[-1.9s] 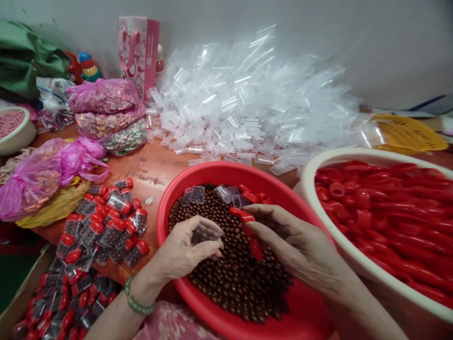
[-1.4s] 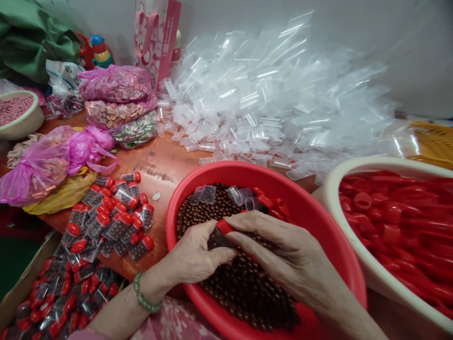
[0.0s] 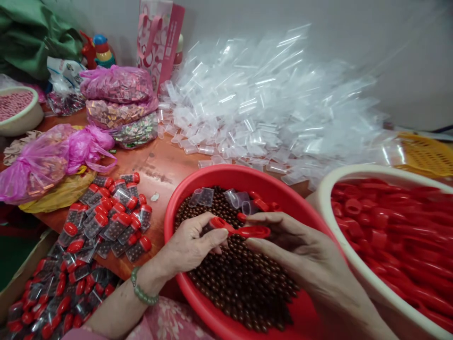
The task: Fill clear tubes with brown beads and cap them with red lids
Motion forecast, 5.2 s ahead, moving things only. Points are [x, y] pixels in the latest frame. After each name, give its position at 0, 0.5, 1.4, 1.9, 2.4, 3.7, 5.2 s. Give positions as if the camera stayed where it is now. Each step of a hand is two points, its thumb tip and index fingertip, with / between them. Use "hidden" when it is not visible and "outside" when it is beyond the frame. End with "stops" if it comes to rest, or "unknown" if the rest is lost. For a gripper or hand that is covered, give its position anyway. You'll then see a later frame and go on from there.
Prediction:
clear plastic tube: [214, 234] [211, 230] [211, 232] [211, 234] [213, 249] hidden hidden
red lid: [237, 230] [215, 220] [217, 222] [211, 223] [211, 231] hidden hidden
clear plastic tube: [207, 196] [207, 196] [207, 196] [207, 196] [207, 196] [206, 195] [208, 236]
left hand: [236, 230]/[227, 240] [233, 228]/[234, 233] [226, 233]/[227, 239] [232, 230]/[238, 234] [205, 223]/[211, 236] [193, 214]/[198, 214] [216, 246]/[222, 233]
right hand: [244, 237]/[241, 223] [203, 251]/[214, 204] [222, 230]/[213, 214] [206, 244]/[208, 218] [207, 250]/[205, 226] [207, 203]/[202, 199] [216, 262]/[214, 264]

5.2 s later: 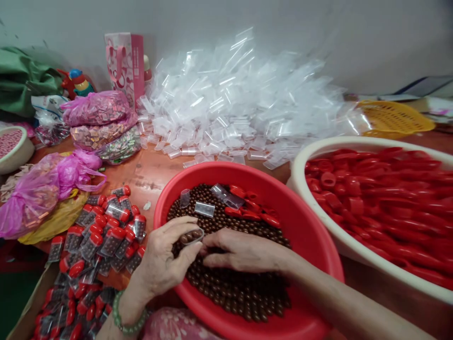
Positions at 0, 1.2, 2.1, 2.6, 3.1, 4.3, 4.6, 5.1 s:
clear plastic tube: [191, 237] [187, 232] [182, 230] [175, 223] [180, 233] [176, 227] [176, 226] [185, 218]
left hand: [199, 245]/[204, 231] [204, 245]/[209, 235] [198, 233]/[196, 227] [188, 227]/[192, 218] [193, 239]/[198, 222] [191, 232]/[197, 226] [193, 231]/[197, 224] [202, 222]/[201, 215]
right hand: [208, 261]/[207, 264] [192, 242]/[197, 230] [212, 215]/[212, 215] [209, 211]/[203, 206] [239, 213]/[229, 205] [206, 245]/[209, 243] [209, 250]/[216, 258] [230, 203]/[223, 200]

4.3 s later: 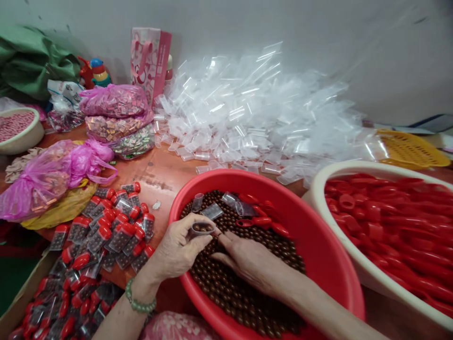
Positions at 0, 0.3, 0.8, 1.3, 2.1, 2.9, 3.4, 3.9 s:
clear plastic tube: [202, 230] [203, 229] [209, 223] [212, 225] [207, 223] [204, 224] [207, 230] [210, 225]
red lid: hidden hidden hidden hidden [241, 216] [226, 224] hidden hidden
left hand: [213, 237]/[219, 232] [216, 236]/[220, 229] [226, 227]/[222, 220] [227, 229]/[228, 224] [231, 226]/[221, 219] [220, 228]/[222, 222] [231, 235]/[230, 222] [227, 227]/[230, 220]
right hand: [217, 252]/[219, 250] [222, 258]/[228, 266] [244, 212]/[236, 208] [253, 226]/[244, 229] [243, 217]/[243, 212] [226, 233]/[213, 216] unknown

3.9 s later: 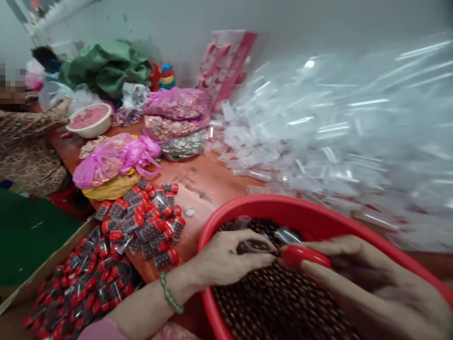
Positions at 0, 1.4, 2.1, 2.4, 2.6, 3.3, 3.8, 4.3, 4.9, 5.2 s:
clear plastic tube: [255, 248] [250, 246] [248, 250] [241, 242] [241, 246] [219, 243] hidden hidden hidden hidden
red lid: hidden [259, 237] [252, 232] [246, 227] [246, 231] [226, 230] hidden hidden hidden hidden
clear plastic tube: [258, 240] [258, 240] [258, 240] [258, 240] [258, 240] [258, 240] [258, 240] [258, 240] [255, 240] [252, 248]
left hand: [279, 260]/[286, 254] [287, 259]/[264, 273] [248, 220]/[263, 260] [232, 202]/[265, 246] [243, 212]/[253, 245] [219, 216]/[230, 246] [191, 223]/[180, 199] [194, 237]/[182, 209] [198, 242]/[208, 231] [233, 237]/[252, 237]

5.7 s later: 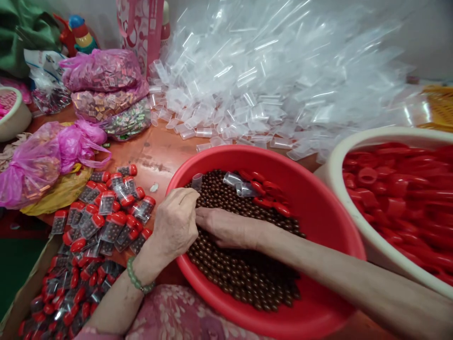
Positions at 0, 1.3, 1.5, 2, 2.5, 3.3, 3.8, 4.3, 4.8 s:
clear plastic tube: hidden hidden [198, 221] [216, 219] [213, 217] [217, 220] [211, 214] [229, 224] [214, 215]
red lid: hidden hidden hidden hidden hidden hidden hidden [261, 200] [255, 207]
left hand: [193, 203]/[202, 196] [194, 201]/[203, 198] [192, 204]/[201, 194] [224, 226]/[225, 199] [231, 226]/[231, 220] [251, 236]/[233, 226] [237, 229]/[233, 221] [243, 230]/[250, 227] [238, 223]/[230, 221]
right hand: [204, 232]/[192, 229] [204, 238]/[186, 230] [197, 235]/[185, 219] [219, 231]/[206, 227] [247, 218]/[239, 202] [217, 230]/[232, 226] [258, 213]/[254, 203] [272, 202]/[268, 205] [260, 210]/[255, 209]

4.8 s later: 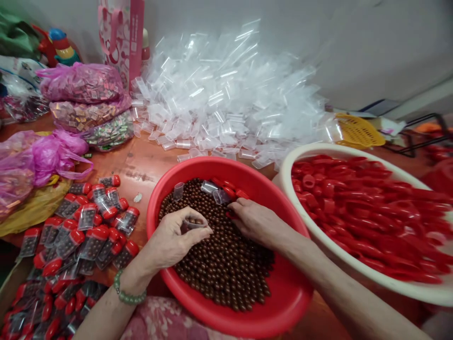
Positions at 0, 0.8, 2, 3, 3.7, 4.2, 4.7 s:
clear plastic tube: [194, 224] [195, 227] [193, 226] [193, 223] [185, 225] [183, 227] [156, 233]
red lid: [231, 213] [199, 218] [192, 219] [209, 212] [186, 215] [182, 217] [158, 221]
left hand: [215, 230]/[209, 229] [211, 239]/[218, 232] [211, 237]/[217, 235] [212, 223]/[206, 228] [213, 225]/[207, 211] [211, 225]/[205, 212] [162, 228]/[162, 202]
right hand: [235, 216]/[231, 215] [207, 223]/[200, 219] [202, 226]/[193, 223] [215, 215]/[216, 200] [186, 233]/[181, 207] [183, 237]/[174, 208] [185, 250]/[178, 208]

